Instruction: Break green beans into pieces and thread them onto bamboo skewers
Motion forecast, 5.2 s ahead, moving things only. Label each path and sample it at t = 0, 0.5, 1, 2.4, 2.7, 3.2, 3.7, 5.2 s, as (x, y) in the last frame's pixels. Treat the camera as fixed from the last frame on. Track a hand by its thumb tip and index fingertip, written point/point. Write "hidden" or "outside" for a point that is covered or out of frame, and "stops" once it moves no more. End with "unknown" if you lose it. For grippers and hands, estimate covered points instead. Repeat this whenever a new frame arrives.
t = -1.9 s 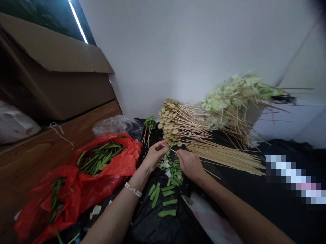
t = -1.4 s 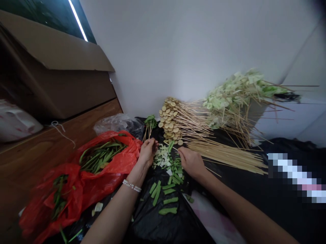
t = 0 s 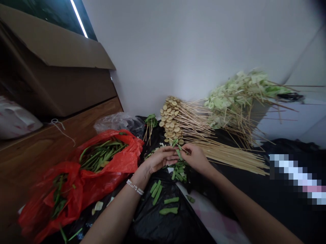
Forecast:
left hand: (177, 155)/(178, 150) (170, 148)/(170, 145) (177, 152)/(177, 152) (164, 144)/(165, 141) (164, 143)/(163, 141) (166, 145)/(166, 143) (168, 146)/(167, 144) (177, 156)/(178, 153)
right hand: (182, 152)/(180, 154) (181, 150)/(178, 151) (181, 150)/(178, 151) (181, 153)/(177, 155) (179, 153)/(176, 155) (181, 153)/(179, 156) (181, 153)/(179, 157) (185, 146)/(183, 149)

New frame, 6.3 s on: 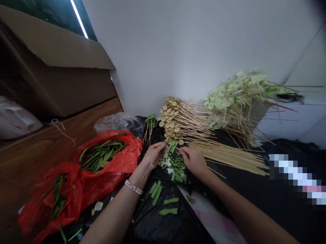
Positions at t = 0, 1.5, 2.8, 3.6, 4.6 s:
left hand: (168, 143)/(167, 144) (174, 149)/(172, 147) (170, 144)/(170, 143) (167, 142)/(167, 142) (167, 143)/(167, 142)

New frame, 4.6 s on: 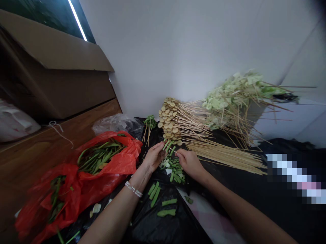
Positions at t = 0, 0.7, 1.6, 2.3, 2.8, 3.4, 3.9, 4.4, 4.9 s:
bamboo skewer with green bean pieces: (191, 161) (195, 154) (194, 155) (188, 158) (188, 157) (189, 158) (189, 158) (189, 159) (190, 157)
left hand: (165, 144)/(166, 142) (182, 168)/(179, 166) (181, 168)/(182, 168) (160, 143)/(158, 140) (160, 143)/(159, 140) (161, 144)/(160, 141) (160, 143)/(161, 142) (163, 145)/(162, 143) (166, 145)/(166, 146)
right hand: (178, 154)/(176, 159) (186, 145)/(183, 146) (185, 147)/(181, 148) (179, 152)/(175, 152) (180, 153)/(176, 153) (179, 153)/(176, 154) (179, 153)/(175, 153) (179, 153)/(175, 154) (182, 150)/(177, 150)

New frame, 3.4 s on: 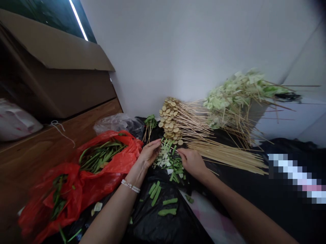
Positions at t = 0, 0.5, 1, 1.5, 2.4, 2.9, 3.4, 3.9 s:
left hand: (162, 144)/(160, 140) (161, 143)/(161, 142) (164, 145)/(163, 143) (166, 145)/(166, 146) (160, 148)/(163, 151) (177, 161)/(178, 163) (179, 180)/(181, 178) (178, 179)/(180, 176)
right hand: (180, 153)/(176, 154) (180, 153)/(175, 153) (180, 153)/(175, 154) (182, 150)/(178, 149) (180, 150)/(175, 150) (184, 147)/(180, 146) stops

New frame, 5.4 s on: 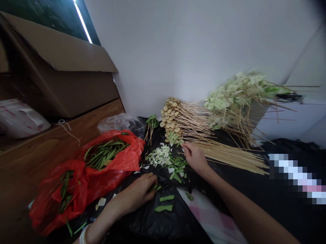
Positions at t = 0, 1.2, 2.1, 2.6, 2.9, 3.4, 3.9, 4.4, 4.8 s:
bamboo skewer with green bean pieces: (192, 153) (191, 152) (188, 157) (188, 156) (188, 156) (187, 158) (185, 155) (177, 151) (178, 153)
slender green bean segment: (154, 187) (167, 150) (162, 143) (162, 143) (163, 144) hidden hidden hidden hidden
long green bean segment: (158, 189) (166, 154) (160, 157) (159, 156) (160, 157) (159, 159) (162, 160) stops
left hand: (155, 190)/(155, 191) (170, 145)/(169, 145) (162, 143)/(162, 140) (163, 143)/(162, 141) (164, 144)/(163, 142) (163, 144)/(162, 143) (168, 144)/(166, 143) (168, 145)/(167, 140) (166, 143)/(162, 137)
right hand: (184, 148)/(180, 147) (186, 147)/(182, 148) (181, 153)/(177, 154) (180, 153)/(176, 155) (180, 154)/(176, 156) (179, 154)/(176, 156) (180, 152)/(175, 153) (178, 153)/(174, 154) (178, 154)/(174, 156)

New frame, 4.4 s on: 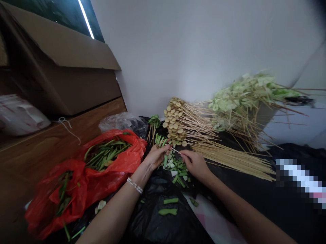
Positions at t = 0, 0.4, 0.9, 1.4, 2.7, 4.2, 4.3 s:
long green bean segment: (166, 161) (165, 161) (167, 153) (169, 148) (169, 144) hidden hidden
left hand: (171, 147)/(170, 141) (169, 145)/(164, 138) (168, 144)/(166, 144) (168, 144)/(167, 142) (166, 141)/(168, 141) (160, 139)/(160, 139) (157, 137)/(159, 139)
right hand: (182, 156)/(177, 157) (182, 156)/(178, 159) (183, 155)/(179, 155) (183, 155)/(179, 155) (183, 155)/(179, 156) (190, 161)/(191, 167) (189, 162)/(190, 167)

